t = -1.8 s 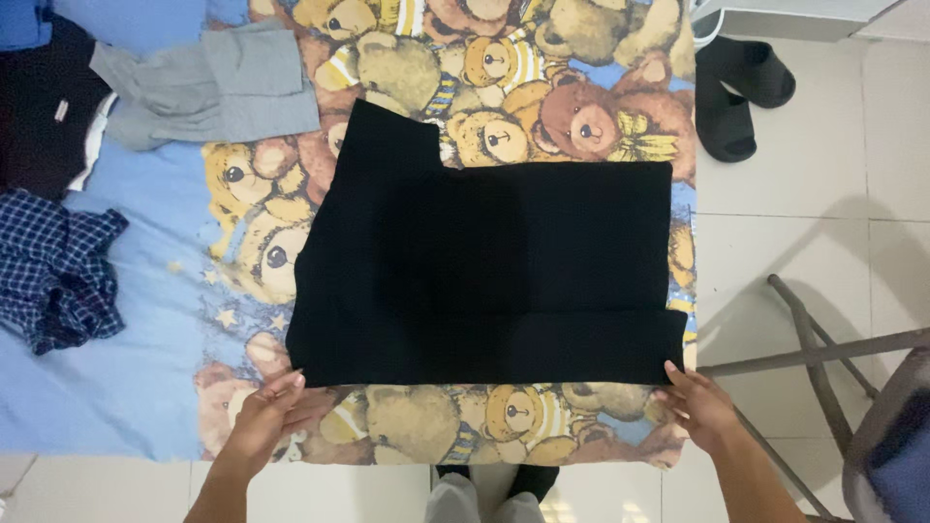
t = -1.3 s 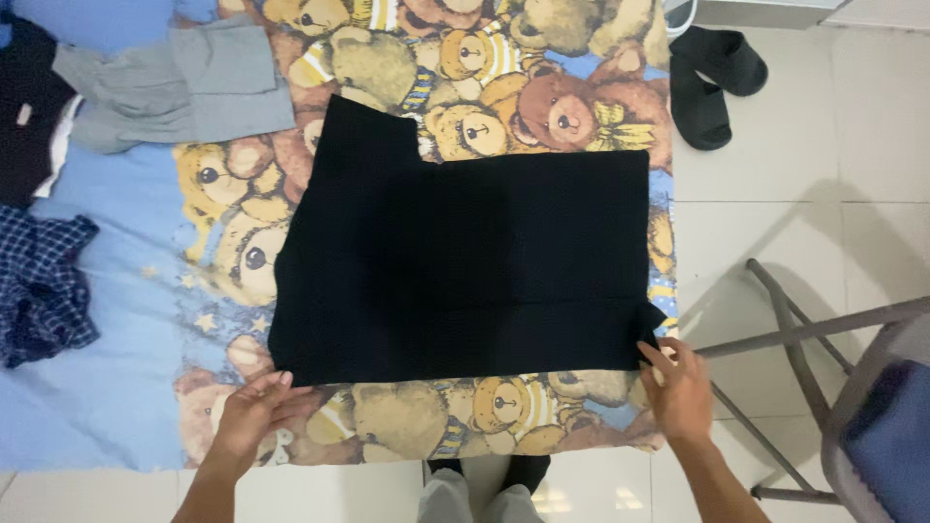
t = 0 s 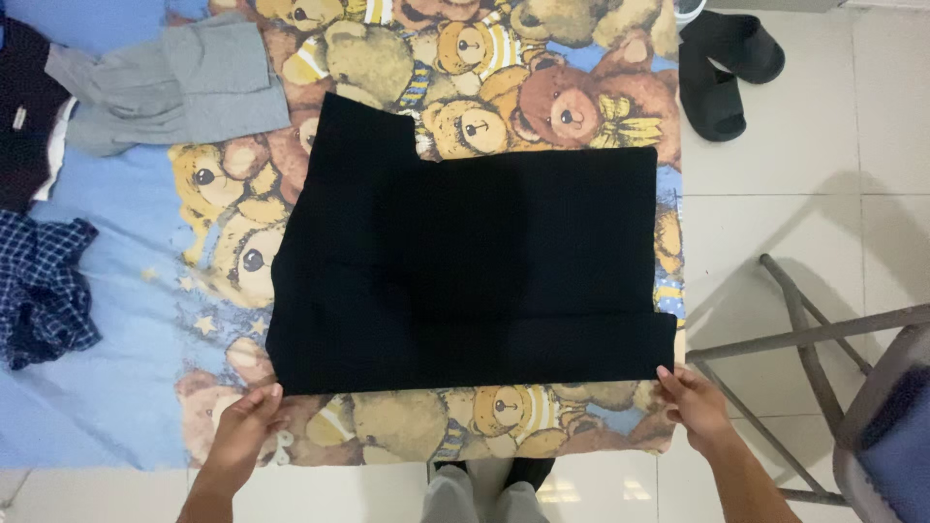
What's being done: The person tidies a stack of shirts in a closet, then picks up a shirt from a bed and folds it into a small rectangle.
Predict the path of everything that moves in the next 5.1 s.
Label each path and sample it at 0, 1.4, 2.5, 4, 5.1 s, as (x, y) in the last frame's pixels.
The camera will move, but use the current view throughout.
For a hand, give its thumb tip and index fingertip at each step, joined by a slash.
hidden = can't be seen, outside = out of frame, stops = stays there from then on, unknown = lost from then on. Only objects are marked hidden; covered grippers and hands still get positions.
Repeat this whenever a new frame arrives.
black T-shirt: (459, 270) (454, 299) (454, 299) (461, 297) (431, 346)
left hand: (278, 390)/(290, 395) (316, 382)/(308, 371) (368, 300)/(346, 264) (300, 232)/(284, 202) (311, 285)/(302, 273)
right hand: (659, 370)/(654, 380) (542, 347)/(558, 332) (449, 276)/(442, 241) (655, 264)/(654, 243) (386, 277)/(378, 261)

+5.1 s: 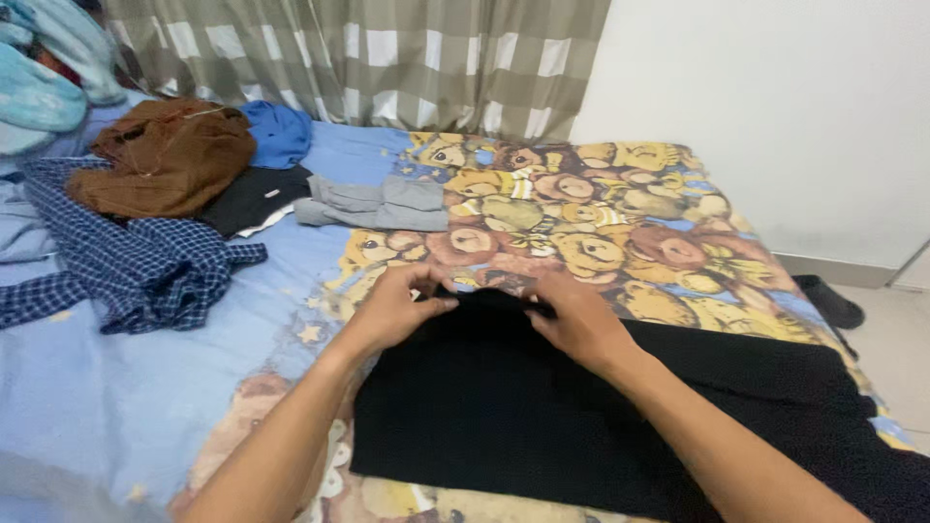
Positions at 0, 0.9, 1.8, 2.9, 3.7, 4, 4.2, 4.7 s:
black T-shirt: (581, 410) (626, 383) (604, 391) (606, 404) (600, 400) (598, 398) (590, 395) (589, 385)
left hand: (451, 309)/(446, 298) (427, 280)/(425, 278) (430, 292)/(436, 284) (465, 377)/(461, 368) (776, 383)/(784, 378) (777, 379)/(783, 375) (788, 392)/(800, 372) (545, 288)/(552, 269)
right hand: (529, 320)/(525, 295) (528, 384)/(509, 366) (464, 383)/(435, 350) (832, 374)/(800, 326) (808, 346)/(802, 335) (801, 342)/(797, 337) (820, 339)/(818, 336) (704, 317)/(690, 299)

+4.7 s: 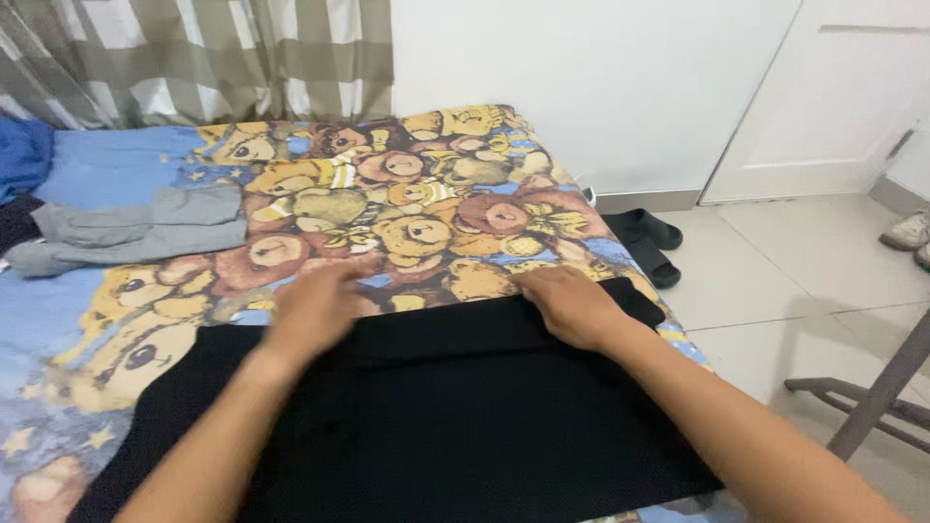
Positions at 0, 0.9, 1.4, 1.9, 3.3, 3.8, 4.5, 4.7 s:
black T-shirt: (414, 407) (444, 391) (448, 406) (448, 406) (448, 406) (445, 398) stops
left hand: (353, 300)/(361, 275) (263, 310)/(245, 308) (474, 336)/(464, 301) (499, 352)/(461, 299) (212, 372)/(215, 351) (248, 312)/(243, 304) (237, 319)/(228, 308) (241, 321)/(228, 313)
right hand: (531, 295)/(517, 277) (599, 252)/(632, 269) (479, 336)/(467, 300) (604, 295)/(618, 265) (348, 410)/(324, 383) (238, 459)/(195, 420) (241, 452)/(203, 412) (316, 425)/(262, 377)

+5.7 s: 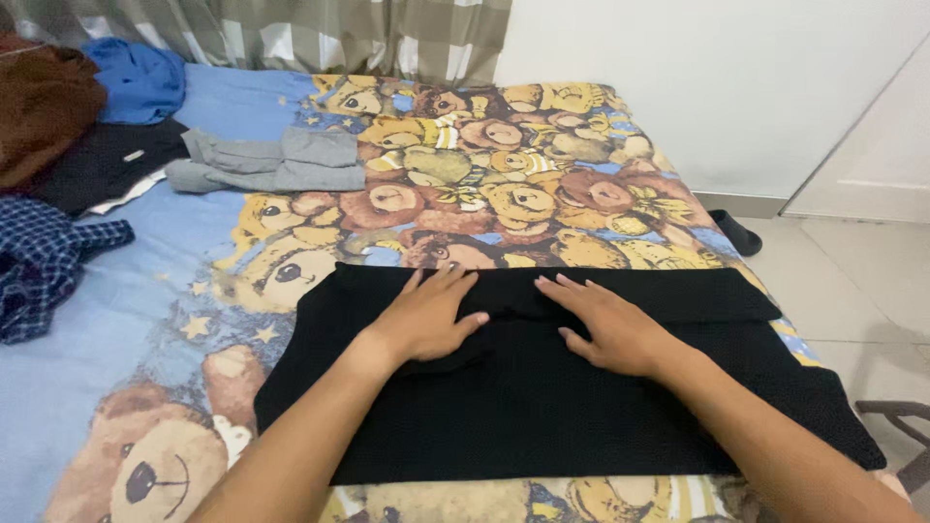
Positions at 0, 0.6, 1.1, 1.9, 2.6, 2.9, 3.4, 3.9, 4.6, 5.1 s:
black T-shirt: (538, 370) (538, 370) (538, 370) (538, 370) (538, 370) (538, 370) (538, 370) (543, 383) (514, 360) (489, 354)
left hand: (481, 317)/(470, 272) (466, 301)/(452, 275) (365, 298)/(344, 266) (514, 316)/(487, 279) (376, 292)/(347, 265) (353, 294)/(306, 249) (829, 483)/(810, 410) (882, 377)/(846, 388) (842, 279)/(746, 270) (469, 191)/(514, 176)
right hand: (563, 335)/(537, 277) (610, 326)/(572, 295) (726, 323)/(676, 278) (541, 323)/(542, 281) (736, 305)/(743, 285) (781, 318)/(785, 305) outside/(901, 370) (858, 372)/(777, 346) (833, 292)/(732, 270) (539, 164)/(496, 187)

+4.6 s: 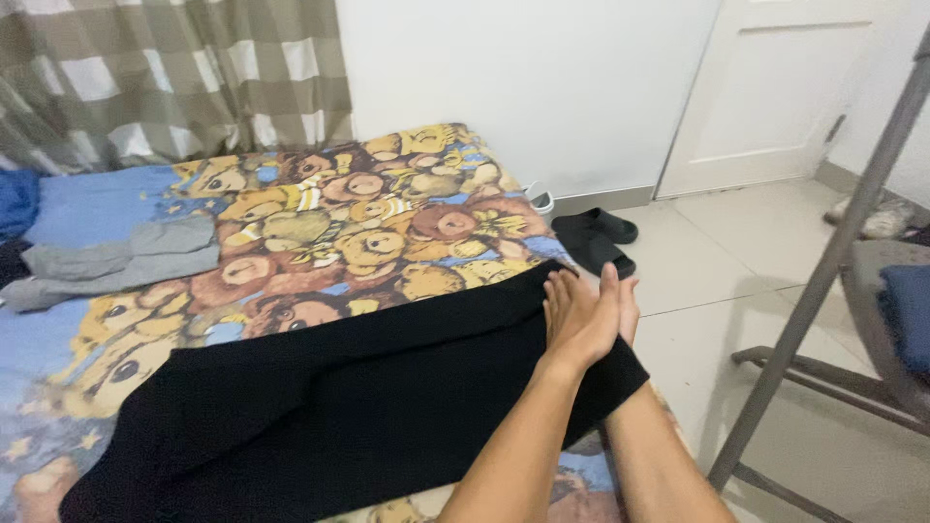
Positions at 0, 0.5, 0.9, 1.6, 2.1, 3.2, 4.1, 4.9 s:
black T-shirt: (363, 395) (341, 394) (310, 434) (257, 431) (257, 431) (257, 431) (257, 431) (256, 414)
left hand: (608, 266)/(558, 269) (270, 250)/(321, 227) (1, 458)/(76, 417) (319, 408)/(310, 359) (229, 377)/(195, 352) (254, 414)/(234, 361) (232, 411)/(224, 357) (359, 517)/(371, 473)
right hand: (633, 275)/(561, 270) (334, 214)/(314, 239) (116, 393)/(167, 358) (345, 384)/(336, 350) (344, 332)/(369, 299) (365, 424)/(356, 389) (284, 436)/(285, 363) (368, 324)/(389, 341)

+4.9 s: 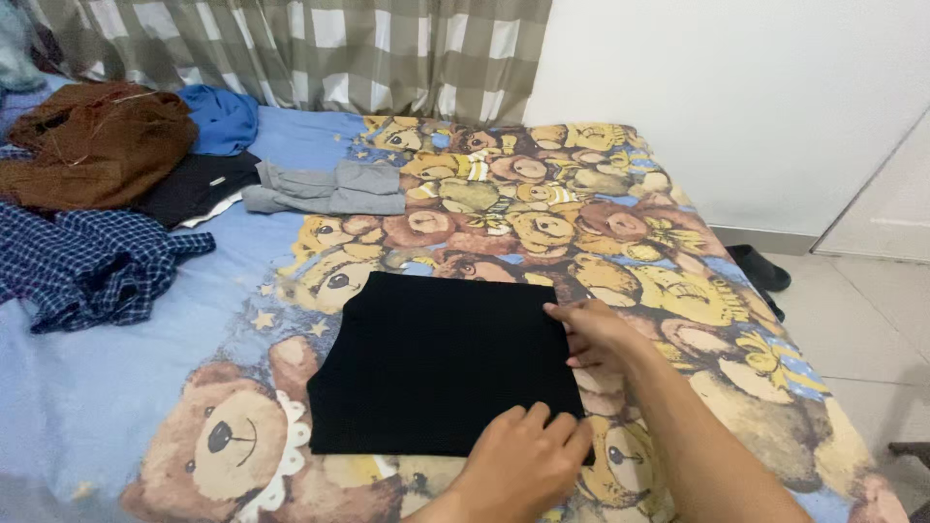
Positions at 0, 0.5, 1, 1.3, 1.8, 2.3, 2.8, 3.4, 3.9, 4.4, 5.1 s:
black T-shirt: (450, 360) (559, 370) (611, 388) (611, 387) (554, 379) (557, 369) (553, 380) (553, 380) (561, 374) (600, 337) (608, 356)
left hand: (556, 479)/(573, 442) (714, 417)/(690, 421) (667, 342)/(631, 304) (622, 367)/(591, 326) (500, 304)/(504, 296) (523, 321)/(495, 290) (561, 329)/(564, 291) (577, 315)/(565, 286) (532, 306)/(534, 286) (550, 270)/(556, 309) (510, 352)/(511, 339)
right hand: (548, 306)/(558, 327) (645, 313)/(639, 325) (741, 341)/(690, 337) (747, 336)/(685, 326) (596, 289)/(560, 290) (603, 317)/(594, 292) (559, 387)/(565, 341) (535, 467)/(536, 404) (622, 413)/(647, 383) (616, 335)/(598, 326) (696, 439)/(649, 364)

